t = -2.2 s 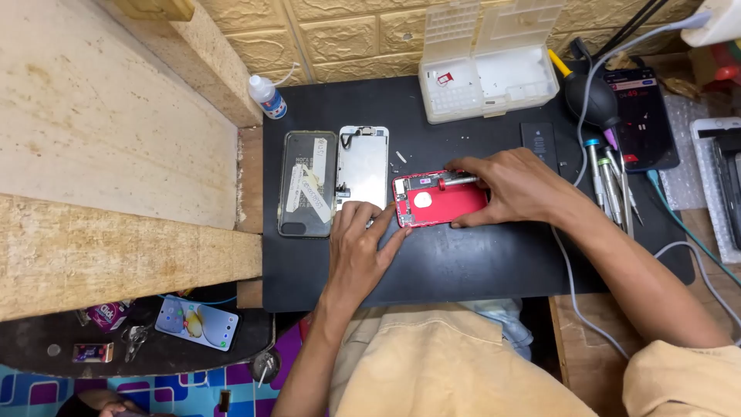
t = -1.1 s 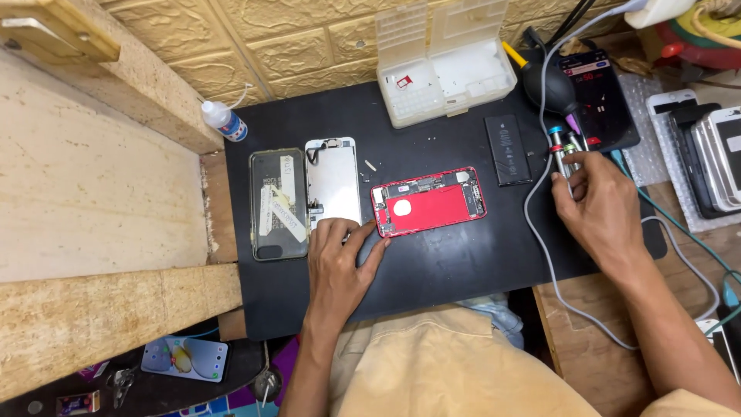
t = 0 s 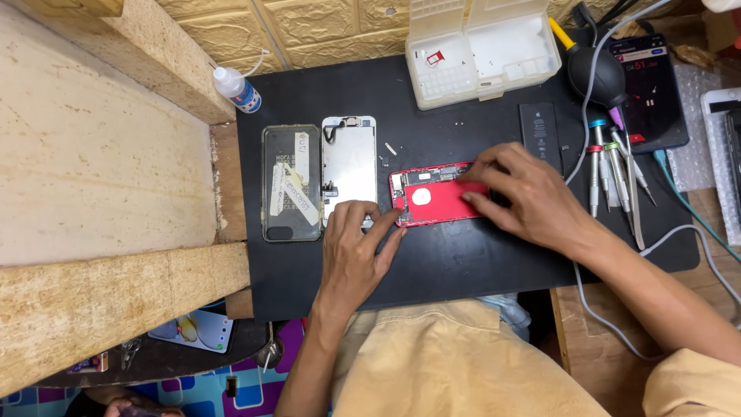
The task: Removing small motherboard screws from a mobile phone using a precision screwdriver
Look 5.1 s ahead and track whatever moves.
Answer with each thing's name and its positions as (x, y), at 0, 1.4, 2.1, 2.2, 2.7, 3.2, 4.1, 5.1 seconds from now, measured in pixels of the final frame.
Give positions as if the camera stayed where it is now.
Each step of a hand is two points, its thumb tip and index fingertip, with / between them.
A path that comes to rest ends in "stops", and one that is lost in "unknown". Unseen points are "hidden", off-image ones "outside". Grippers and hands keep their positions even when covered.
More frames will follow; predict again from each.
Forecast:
silver precision screwdriver with red cap: (594, 181) (596, 184) (554, 163) (501, 171) (418, 210) (416, 209) (413, 206) (408, 214)
right hand: (465, 193)/(466, 184) (592, 180)/(605, 186) (543, 183)/(551, 160) (486, 196)/(494, 161) (407, 218)/(422, 178) (407, 216)/(420, 178) (405, 214)/(417, 179) (400, 224)/(404, 195)

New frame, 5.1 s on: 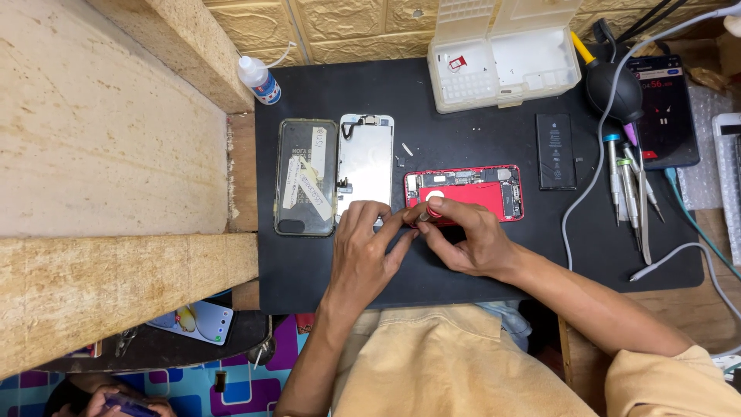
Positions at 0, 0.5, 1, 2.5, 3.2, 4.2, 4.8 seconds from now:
right hand: (413, 224)/(422, 195) (413, 224)/(435, 188) (415, 225)/(437, 188) (417, 223)/(434, 190) (421, 217)/(446, 173) (421, 216)/(444, 168) (416, 225)/(441, 176)

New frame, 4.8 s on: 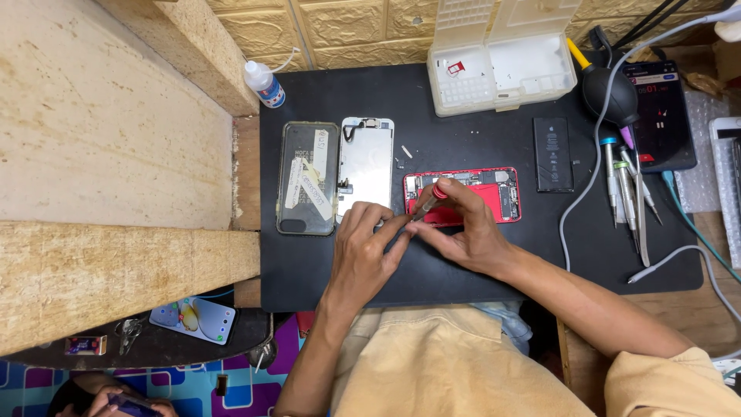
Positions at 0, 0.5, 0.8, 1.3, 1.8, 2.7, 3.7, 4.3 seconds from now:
silver precision screwdriver with red cap: (427, 205) (431, 200) (439, 191) (437, 193) (436, 194) (430, 202) (441, 192) (460, 176)
left hand: (409, 230)/(410, 220) (411, 229)/(409, 221) (410, 229)/(410, 221) (411, 226)/(411, 220) (410, 228)/(410, 221) (409, 229)/(410, 220) (412, 227)/(413, 224) (391, 186)/(396, 187)
right hand: (415, 224)/(438, 176) (421, 218)/(444, 169) (428, 208)/(462, 152) (425, 210)/(455, 154) (425, 212)/(452, 157) (418, 220)/(443, 168) (430, 211)/(469, 153) (445, 195)/(496, 137)

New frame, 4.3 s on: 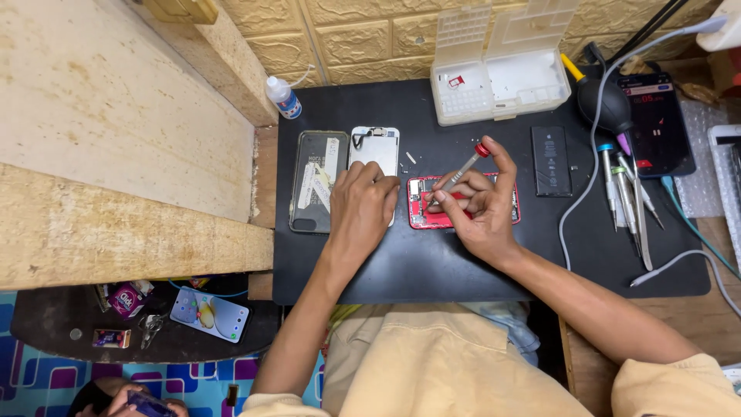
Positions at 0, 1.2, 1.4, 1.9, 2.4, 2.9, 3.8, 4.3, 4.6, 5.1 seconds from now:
silver precision screwdriver with red cap: (456, 176) (464, 154) (478, 146) (515, 146) (505, 158) (432, 194) (423, 199) stops
left hand: (393, 186)/(397, 186) (412, 222)/(420, 212) (419, 224)/(421, 212) (423, 222)/(420, 203) (426, 225)/(417, 205) (417, 224)/(408, 205) stops
right hand: (442, 194)/(488, 139) (450, 173)/(508, 99) (464, 164)/(505, 87) (505, 157)/(549, 99) (491, 173)/(532, 110) (419, 205)/(434, 169) (415, 210)/(418, 177) (412, 216)/(416, 180) (416, 210)/(421, 173) (411, 216)/(424, 171)

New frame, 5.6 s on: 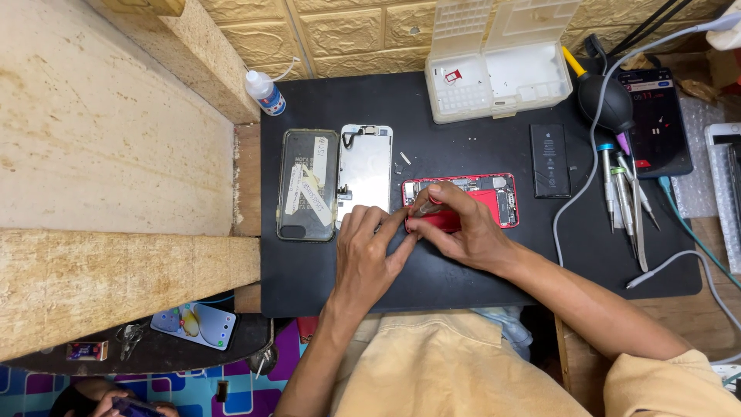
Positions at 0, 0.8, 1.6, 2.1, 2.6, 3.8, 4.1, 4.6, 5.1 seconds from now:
silver precision screwdriver with red cap: (425, 208) (441, 192) (458, 179) stops
left hand: (414, 233)/(408, 212) (412, 226)/(412, 222) (394, 184)/(406, 182) (394, 186)/(407, 180) (392, 185)/(400, 185) (389, 189)/(399, 187) (391, 190)/(400, 188) (393, 189)/(402, 184) (392, 183)/(402, 177)
right hand: (413, 221)/(426, 183) (431, 208)/(467, 151) (443, 194)/(493, 135) stops

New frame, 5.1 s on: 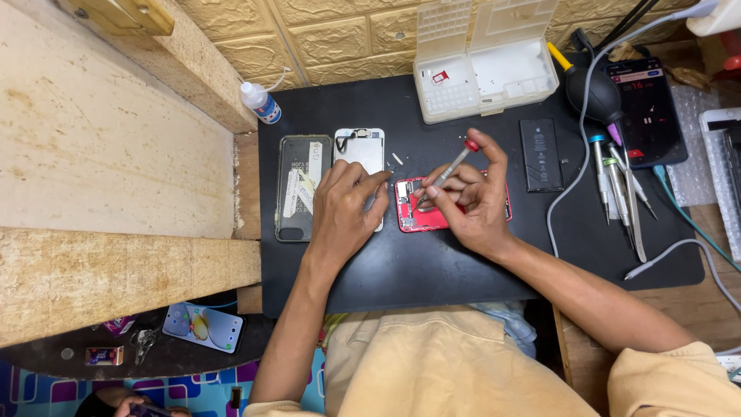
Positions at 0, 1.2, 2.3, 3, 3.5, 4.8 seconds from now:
silver precision screwdriver with red cap: (445, 175) (471, 183) (487, 158) (474, 153) (476, 153) (494, 149)
left hand: (381, 184)/(390, 178) (415, 227)/(421, 219) (430, 222)/(429, 196) (431, 210)/(432, 193) (431, 209)/(431, 194) (429, 203)/(433, 182)
right hand: (432, 190)/(474, 131) (453, 190)/(454, 178) (487, 163)/(471, 157) (470, 155)/(472, 146) (468, 155)/(472, 148) (482, 152)/(492, 144)

